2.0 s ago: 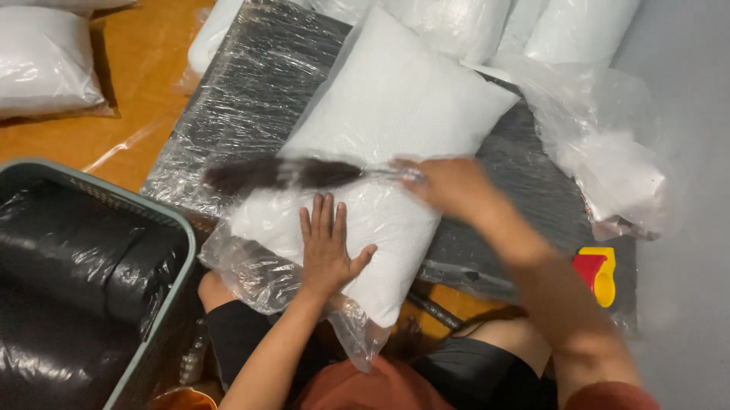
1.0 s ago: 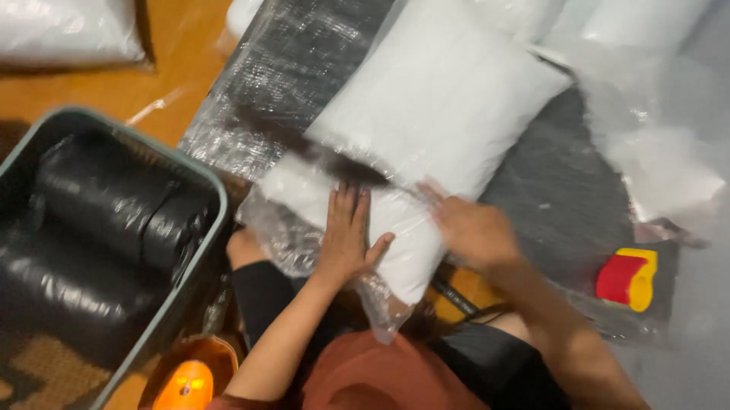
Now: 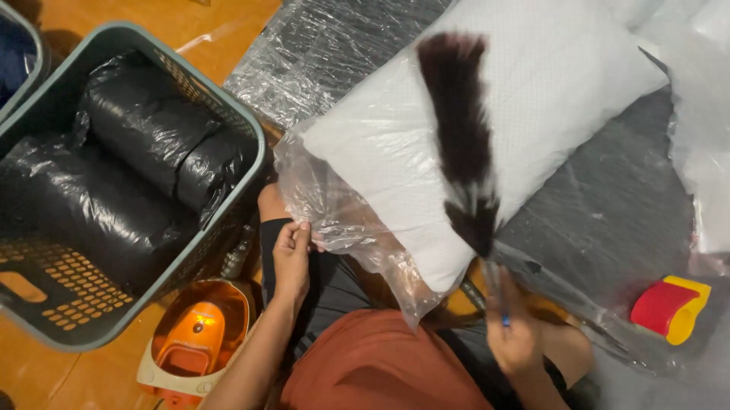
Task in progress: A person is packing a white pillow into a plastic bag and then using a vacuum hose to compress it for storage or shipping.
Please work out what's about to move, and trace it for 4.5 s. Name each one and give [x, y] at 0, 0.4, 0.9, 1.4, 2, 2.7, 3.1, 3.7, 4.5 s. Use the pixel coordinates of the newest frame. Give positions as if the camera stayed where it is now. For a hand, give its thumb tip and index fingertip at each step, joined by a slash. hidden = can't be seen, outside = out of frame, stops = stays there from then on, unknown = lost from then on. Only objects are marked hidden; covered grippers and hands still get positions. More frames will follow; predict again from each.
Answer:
white pillow in clear plastic bag: [473, 131] [478, 133] [480, 130] [475, 140] [462, 116] [464, 108] [488, 118] [524, 134] [524, 134]
brown feather duster: [468, 182] [422, 212] [426, 173] [673, 156] [547, 130] [712, 95] [419, 169] [601, 79] [508, 202]
left hand: [303, 226]/[309, 227] [300, 224]/[307, 224] [284, 206]/[266, 200] [411, 222]/[395, 184] [407, 242]/[428, 207] [373, 220]/[338, 175] [403, 266]/[371, 220] [478, 324]/[491, 308] [310, 184]/[331, 189]
right hand: [482, 308]/[493, 280] [492, 294]/[498, 270] [493, 266]/[496, 240] [609, 229]/[616, 228] [564, 246]/[583, 219] [658, 207]/[676, 193] [464, 261]/[472, 227] [575, 214]/[588, 188] [535, 322]/[546, 304]

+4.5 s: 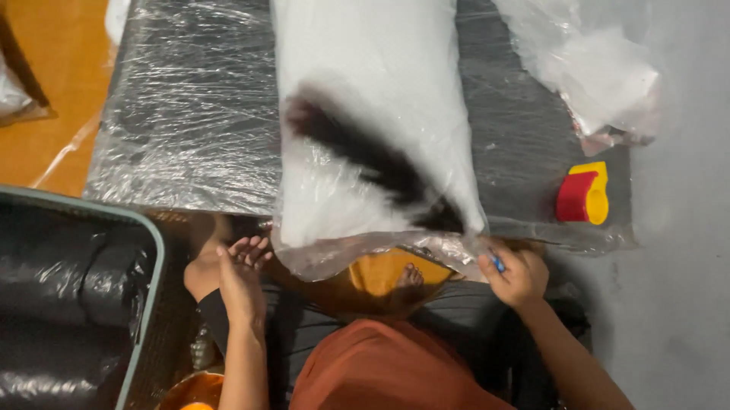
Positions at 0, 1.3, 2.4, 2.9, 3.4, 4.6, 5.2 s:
white pillow in clear plastic bag: [374, 108] [375, 100] [434, 49] [395, 100] [381, 114] [372, 108] [370, 114]
brown feather duster: [394, 177] [533, 136] [533, 136] [533, 136] [537, 122] [321, 210] outside
left hand: [217, 246]/[244, 239] [313, 225]/[308, 224] [491, 137]/[473, 66] [451, 247]/[464, 221] [374, 291]/[358, 295] [350, 259]/[349, 274] [353, 265]/[357, 267]
right hand: [475, 265]/[477, 245] [445, 219]/[466, 201] [418, 202]/[423, 181] [514, 211]/[530, 195] [539, 202]/[548, 197] [432, 235]/[415, 212] [508, 44]/[510, 26]

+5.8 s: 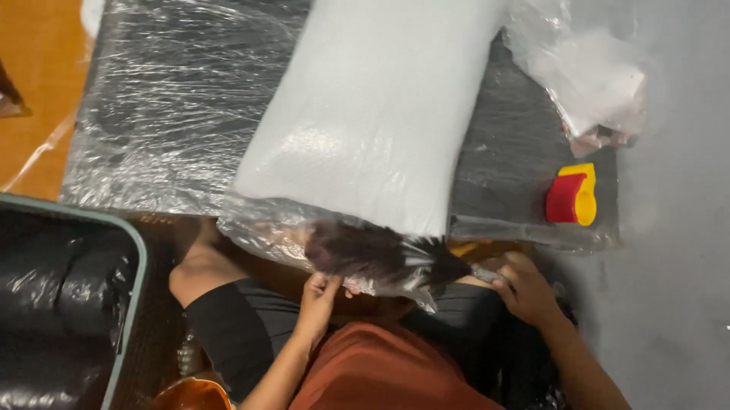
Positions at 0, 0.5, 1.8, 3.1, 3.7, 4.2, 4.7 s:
white pillow in clear plastic bag: [371, 114] [364, 119] [371, 122] [385, 112] [378, 112] [378, 114] [368, 144]
brown feather duster: [405, 259] [516, 142] [508, 127] stops
vacuum hose with grey nozzle: [448, 257] [448, 257] [448, 257] [492, 263] [423, 305] [424, 286] [428, 281]
left hand: [339, 272]/[347, 275] [333, 274]/[342, 277] [412, 273]/[404, 275] [425, 259]/[403, 285] [413, 261]/[396, 272] [419, 267]/[412, 251] [413, 271]/[402, 279]
right hand: [495, 280]/[497, 276] [511, 239]/[504, 242] [538, 273]/[555, 284] [480, 260]/[515, 252] [417, 323]/[416, 281] [426, 297]/[438, 254] [424, 284]/[437, 261]

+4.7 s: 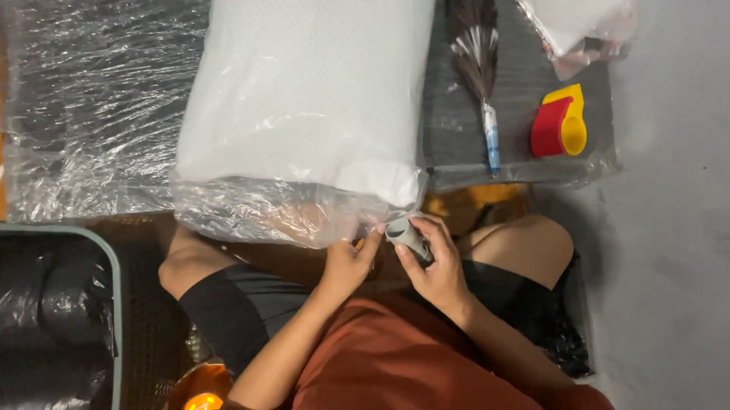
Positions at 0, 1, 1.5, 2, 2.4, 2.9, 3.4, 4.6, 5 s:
vacuum hose with grey nozzle: [407, 237] [406, 228] [404, 229] [404, 229] [398, 223] [392, 232] [391, 242] stops
left hand: [384, 233]/[376, 241] [390, 235]/[381, 238] [392, 233]/[384, 234] [394, 239]/[384, 238] [396, 243]/[385, 246] [412, 266]/[409, 257] [399, 265]/[405, 264] [388, 252]/[401, 257] [390, 246]/[397, 253]
right hand: [396, 246]/[408, 219] [397, 236]/[412, 214] [394, 234]/[412, 219] [394, 233]/[411, 228] [393, 231]/[407, 211] [392, 220]/[403, 208] [394, 220]/[412, 207] [401, 232]/[406, 243] [409, 236]/[427, 224]

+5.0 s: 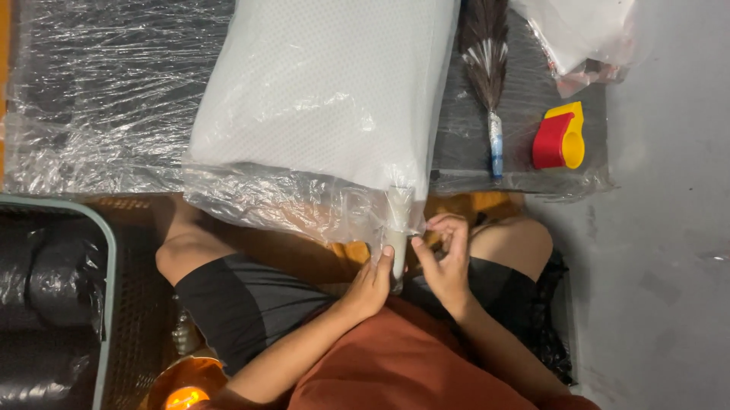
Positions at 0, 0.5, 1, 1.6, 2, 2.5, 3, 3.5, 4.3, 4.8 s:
white pillow in clear plastic bag: [325, 97] [326, 98] [321, 99] [326, 87] [325, 88] [325, 80] [326, 72] [330, 68] [291, 119] [297, 114]
vacuum hose with grey nozzle: [396, 239] [396, 234] [394, 228] [397, 230] [393, 233] [382, 229] [379, 227] [379, 243] [359, 263] [367, 255]
left hand: [394, 244]/[396, 253] [397, 248]/[396, 252] [385, 223]/[404, 257] [388, 234]/[395, 237] [383, 235]/[396, 250] [386, 237]/[394, 251] [387, 227]/[386, 231] [290, 266]/[290, 260] outside outside
right hand: [412, 236]/[430, 226] [414, 239]/[410, 236] [409, 241]/[410, 239] [401, 201]/[372, 203] [384, 213]/[376, 208] [366, 213]/[358, 210] [355, 204]/[354, 206] [361, 195]/[379, 208] [349, 196]/[355, 203] [355, 183]/[356, 190]

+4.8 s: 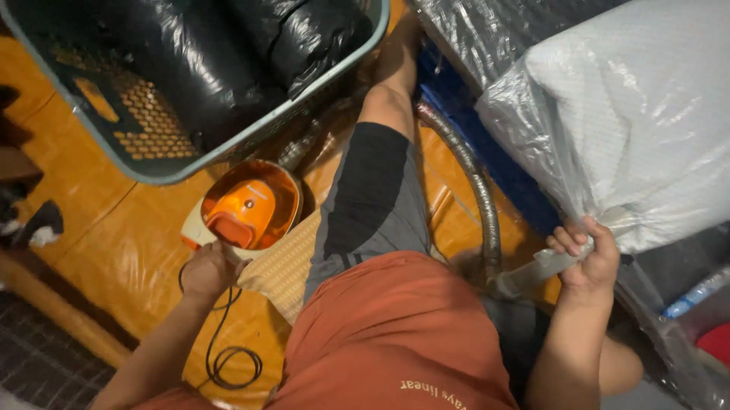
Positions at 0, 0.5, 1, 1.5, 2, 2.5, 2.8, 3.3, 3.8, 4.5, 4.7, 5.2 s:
white pillow in clear plastic bag: [627, 131] outside outside outside outside outside outside outside outside stops
vacuum hose with grey nozzle: [525, 276] [568, 277] [562, 288] [577, 292] [574, 289] [574, 289] [573, 289] stops
left hand: [245, 263]/[217, 252] [285, 228]/[268, 216] [565, 130]/[557, 110] outside outside outside outside outside outside outside outside outside
right hand: [591, 222]/[587, 227] [624, 219]/[621, 242] [583, 243]/[579, 245] [592, 244]/[584, 243] [591, 243]/[585, 242] [591, 245]/[586, 242] [592, 245]/[587, 242] [586, 243]/[580, 240] stops

